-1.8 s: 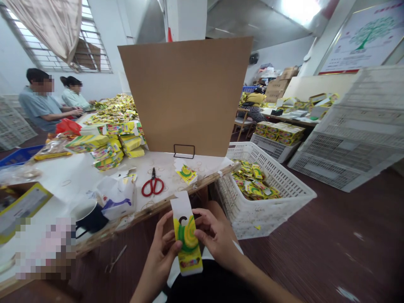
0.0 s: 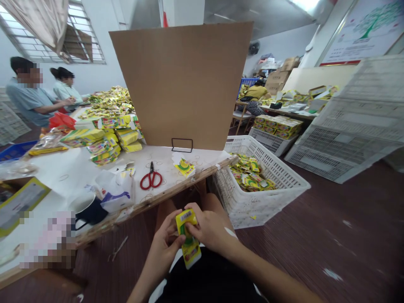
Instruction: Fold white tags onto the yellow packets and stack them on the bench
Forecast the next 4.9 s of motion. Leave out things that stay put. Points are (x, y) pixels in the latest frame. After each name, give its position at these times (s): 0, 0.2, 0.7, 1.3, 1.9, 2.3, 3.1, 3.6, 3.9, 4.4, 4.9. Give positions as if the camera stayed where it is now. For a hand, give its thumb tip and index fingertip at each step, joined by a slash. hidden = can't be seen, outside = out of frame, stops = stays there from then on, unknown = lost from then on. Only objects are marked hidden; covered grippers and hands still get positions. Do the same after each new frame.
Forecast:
yellow carton with white flap: (184, 167) (184, 167) (184, 167) (183, 164) (179, 223) (180, 227) (182, 234) (191, 230) (194, 241) (192, 235) (191, 234)
left hand: (188, 234)/(184, 212) (189, 238)/(186, 213) (185, 226)/(173, 203) (182, 224)/(178, 211) (174, 222)/(179, 210) (173, 217)/(181, 209) (182, 221)/(185, 219) (188, 231)/(181, 207) (191, 238)/(186, 222) (190, 234)/(186, 213) (190, 233)/(186, 211)
right hand: (190, 224)/(186, 209) (194, 217)/(187, 211) (232, 163)/(232, 156) (190, 162)/(192, 160) (187, 225)/(189, 220) (191, 221)/(191, 218) (187, 221)/(186, 227) (196, 217)/(194, 203) (195, 221)/(192, 222) (196, 218)/(191, 211) (194, 223)/(191, 208)

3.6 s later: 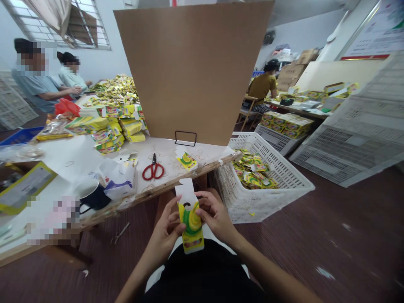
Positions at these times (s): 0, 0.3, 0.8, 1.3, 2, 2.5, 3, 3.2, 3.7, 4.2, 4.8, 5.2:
yellow carton with white flap: (191, 223) (193, 233) (192, 228) (190, 226) (202, 197) hidden hidden hidden hidden hidden hidden hidden
yellow carton with white flap: (186, 161) (186, 161) (186, 161) (186, 161) (186, 161) (185, 161) (169, 202) (165, 217) (175, 225) (175, 226) (184, 217) (188, 226)
left hand: (188, 223)/(181, 199) (190, 230)/(186, 214) (189, 226)/(186, 206) (189, 225)/(186, 204) (186, 218)/(179, 196) (181, 218)/(176, 202) (161, 205)/(166, 195) (155, 206)/(172, 195) (172, 214)/(183, 208) (179, 218)/(186, 210) (180, 219)/(170, 197) (187, 229)/(179, 212)
right hand: (197, 210)/(195, 196) (195, 214)/(192, 214) (197, 211)/(191, 204) (194, 216)/(192, 201) (211, 188)/(210, 191) (188, 160)/(192, 158) (177, 193)/(180, 196) (175, 214)/(181, 215) (181, 217)/(177, 199) (182, 216)/(179, 202) (192, 209)/(194, 195) (191, 218)/(189, 200)

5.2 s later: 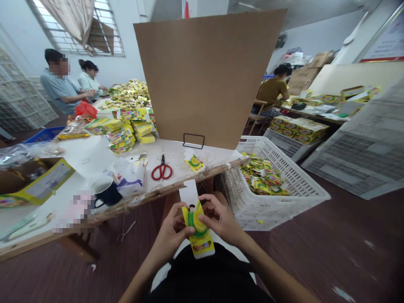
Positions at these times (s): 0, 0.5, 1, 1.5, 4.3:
yellow carton with white flap: (198, 226) (201, 235) (198, 230) (196, 231) hidden
right hand: (201, 218)/(198, 201) (207, 209)/(202, 200) (202, 219)/(199, 205) (200, 210)/(195, 207) unknown

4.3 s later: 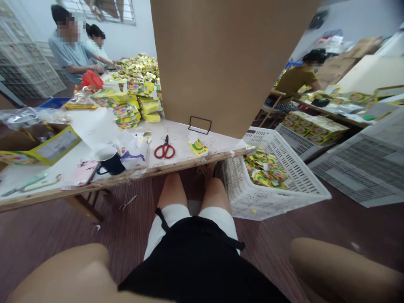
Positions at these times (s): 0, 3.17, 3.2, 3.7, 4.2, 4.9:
dark blue mug: (111, 161) hidden hidden hidden (101, 148) (108, 160)

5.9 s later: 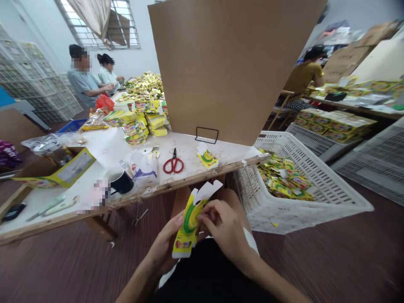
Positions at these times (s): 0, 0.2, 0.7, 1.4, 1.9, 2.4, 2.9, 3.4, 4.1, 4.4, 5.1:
yellow carton with white flap: (190, 220) (187, 222) (187, 227) (195, 216) (200, 224) (202, 232) (202, 229) (201, 229) (230, 186) hidden hidden
yellow carton with white flap: (207, 158) (207, 158) (207, 158) (207, 158) (207, 158) (207, 158) (207, 158) (207, 158) (207, 158) (207, 158) (183, 200)
left hand: (186, 217)/(197, 210) (182, 219)/(193, 211) (182, 222)/(195, 214) (193, 214)/(194, 207) (194, 226)/(189, 199) (197, 231)/(189, 205) (198, 225)/(198, 203) (199, 224)/(197, 203) (198, 216)/(191, 193) (202, 218)/(200, 203) (187, 204)/(186, 197)
right hand: (200, 215)/(203, 211) (200, 221)/(196, 206) (202, 223)/(198, 208) (203, 211)/(201, 217) (208, 221)/(203, 200) (208, 213)/(204, 209) (208, 216)/(202, 202) (204, 218)/(202, 203) (240, 186)/(235, 181) (224, 159)/(228, 157) (194, 198)/(194, 190)

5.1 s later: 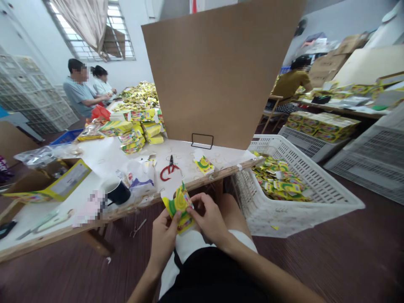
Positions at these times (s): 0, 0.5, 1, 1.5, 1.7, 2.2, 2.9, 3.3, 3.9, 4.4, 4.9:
yellow carton with white flap: (179, 209) (196, 226) (194, 234) (192, 241) (191, 233) (196, 233) (198, 235) (198, 228) (205, 241) (208, 240) (206, 238)
left hand: (183, 213)/(183, 205) (196, 226)/(200, 220) (191, 222)/(199, 226) (191, 225)/(199, 224) (187, 218)/(192, 212) (187, 218)/(207, 212) (194, 220)/(198, 216) (193, 222)/(179, 204) (198, 235)/(193, 223) (205, 233)/(183, 199) (200, 231)/(197, 213)
right hand: (191, 205)/(190, 198) (198, 218)/(190, 210) (198, 219)/(195, 211) (196, 218)/(198, 220) (194, 222)/(195, 207) (204, 208)/(196, 208) (194, 217)/(193, 226) (203, 220)/(202, 204) (206, 227)/(198, 210) (209, 216)/(204, 194) (207, 222)/(201, 208)

